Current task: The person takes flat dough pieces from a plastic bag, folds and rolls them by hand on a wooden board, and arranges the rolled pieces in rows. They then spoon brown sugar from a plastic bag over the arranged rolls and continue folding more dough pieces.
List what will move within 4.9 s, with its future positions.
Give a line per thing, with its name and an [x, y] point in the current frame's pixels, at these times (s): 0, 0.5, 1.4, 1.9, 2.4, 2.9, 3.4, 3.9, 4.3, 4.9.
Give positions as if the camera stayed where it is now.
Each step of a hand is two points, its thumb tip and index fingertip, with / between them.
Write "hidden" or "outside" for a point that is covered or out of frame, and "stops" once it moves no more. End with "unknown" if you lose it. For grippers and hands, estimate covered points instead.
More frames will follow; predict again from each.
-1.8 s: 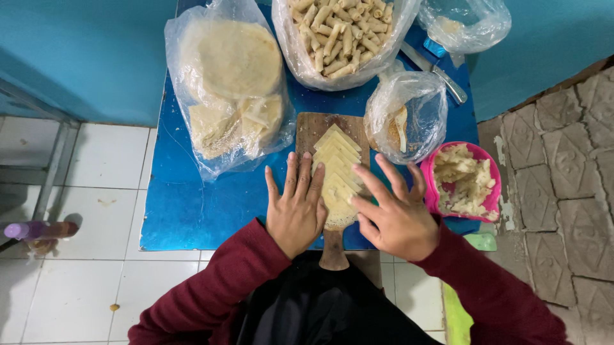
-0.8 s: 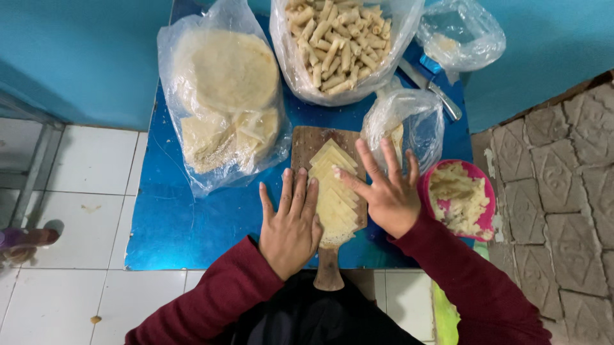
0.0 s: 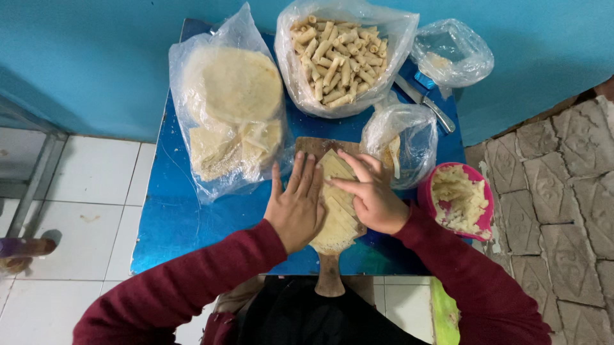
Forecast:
right hand: [358, 195]/[330, 183] [368, 196]/[349, 188] [363, 161]/[343, 143] [335, 228]/[335, 187] [360, 190]/[353, 183] [362, 165]/[355, 163] [381, 169]/[336, 173] [371, 189]/[333, 183] [366, 166]/[333, 151] [364, 187]/[330, 169]

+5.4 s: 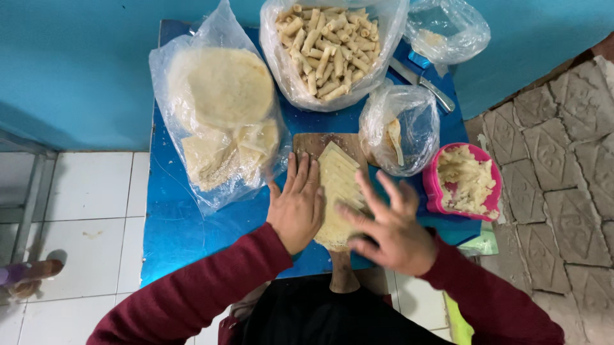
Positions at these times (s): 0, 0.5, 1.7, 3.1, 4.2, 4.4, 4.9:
left hand: [320, 195]/[312, 163] [323, 205]/[316, 168] stops
right hand: [349, 239]/[336, 206] [366, 239]/[342, 224] [369, 213]/[329, 213] [364, 157]/[335, 138] [347, 245]/[348, 209] [352, 249]/[350, 212] [347, 229]/[350, 197]

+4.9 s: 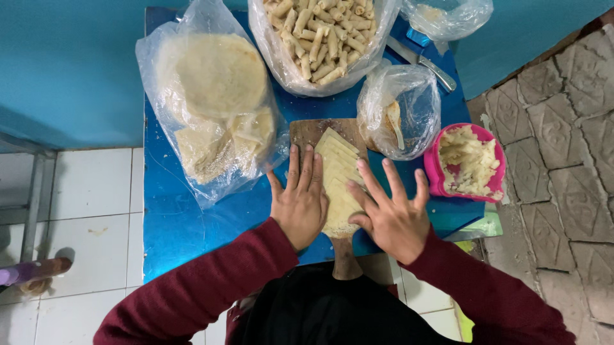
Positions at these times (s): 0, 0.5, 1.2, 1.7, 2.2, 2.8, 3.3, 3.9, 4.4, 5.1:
pink tub of pale paste: [466, 162] [466, 162] [466, 162] [466, 162] [466, 162] [460, 148] [485, 151] stops
small white plastic spoon: [396, 123] [396, 123] [396, 123] [396, 123] [396, 123] [396, 123] [396, 123] [411, 107] [435, 97] [430, 110]
left hand: [323, 194]/[315, 155] [324, 195]/[315, 156] [320, 194]/[312, 156] [319, 194]/[313, 155] [319, 192]/[312, 153] [310, 176]/[303, 141] [372, 120]/[356, 86] [379, 76]/[369, 75] [384, 65]/[386, 59] [388, 72]/[386, 41]
right hand: [348, 215]/[350, 183] [343, 205]/[341, 173] [362, 197]/[354, 178] [358, 157]/[351, 156] [394, 192]/[376, 179] [421, 170]/[504, 143] [386, 128]/[397, 125] [409, 110]/[416, 111] [431, 104]/[433, 104] [425, 112]/[430, 113]

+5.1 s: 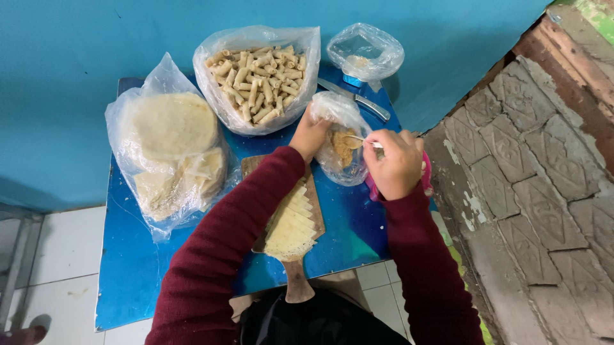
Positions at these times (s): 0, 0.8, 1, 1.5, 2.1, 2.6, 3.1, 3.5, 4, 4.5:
small white plastic spoon: [361, 140] [360, 143] [357, 148] [362, 145] [314, 228] [309, 239] [343, 154] stops
left hand: [335, 114]/[331, 90] [322, 161]/[308, 111] [318, 161]/[306, 118] [286, 192]/[292, 169] [280, 239]/[270, 236] [280, 239]/[272, 239] [288, 239]/[282, 228] [291, 241]/[289, 224] stops
right hand: [366, 143]/[369, 143] [366, 141]/[363, 138] [366, 141]/[361, 138] [384, 137]/[377, 136] [336, 226]/[330, 223] [337, 246]/[324, 245] [334, 198]/[338, 184] [321, 237]/[324, 232] [314, 240]/[318, 221] [317, 244]/[309, 232]

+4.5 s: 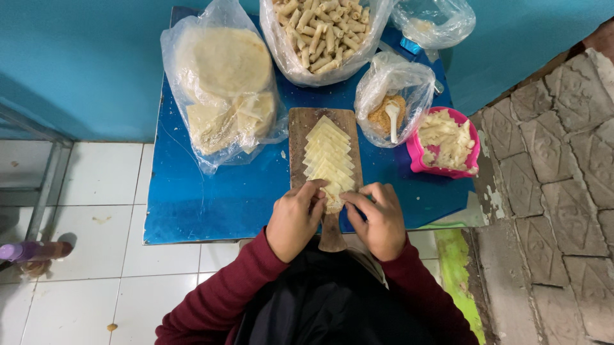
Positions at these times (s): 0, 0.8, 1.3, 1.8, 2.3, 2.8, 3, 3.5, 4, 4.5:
thin dough wrapper piece: [333, 196] [331, 194] [331, 198] [330, 200] [329, 196] [327, 193] [326, 192] [327, 185] [326, 183] [326, 179]
left hand: [323, 199]/[324, 183] [325, 201]/[323, 187] [325, 202]/[320, 193] [321, 207]/[325, 199] [324, 206]/[323, 201] [319, 200]/[322, 195] [317, 201]/[323, 193] [315, 197]/[321, 190] [318, 189]/[319, 187] [314, 194]/[320, 184]
right hand: [348, 206]/[343, 193] [338, 200]/[346, 181] [335, 208]/[333, 193] [342, 213]/[335, 198] [338, 203]/[339, 197] [336, 195]/[335, 192] [335, 200]/[334, 197] [335, 192]/[336, 189] [333, 187]/[334, 186] [335, 186]/[333, 183]

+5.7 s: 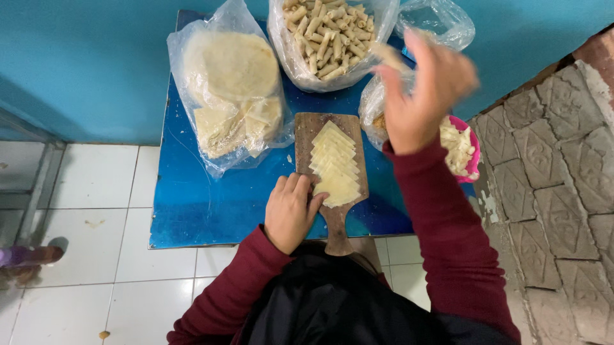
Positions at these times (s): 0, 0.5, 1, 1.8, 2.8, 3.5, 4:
small white plastic spoon: [396, 126] [396, 126] [411, 114] [415, 116] [416, 118] [358, 183] [371, 180]
thin dough wrapper piece: [390, 58] [330, 69] stops
left hand: [325, 194]/[315, 181] [325, 195]/[313, 185] [322, 195]/[310, 187] [322, 195]/[310, 188] [320, 198]/[308, 191] [315, 197]/[305, 194] [318, 196]/[311, 192]
right hand: [384, 74]/[416, 50] [385, 159]/[396, 132] [415, 116]/[414, 117] [435, 112]/[429, 111] [442, 116]/[436, 115] [385, 183]/[380, 178] [390, 197]/[385, 191]

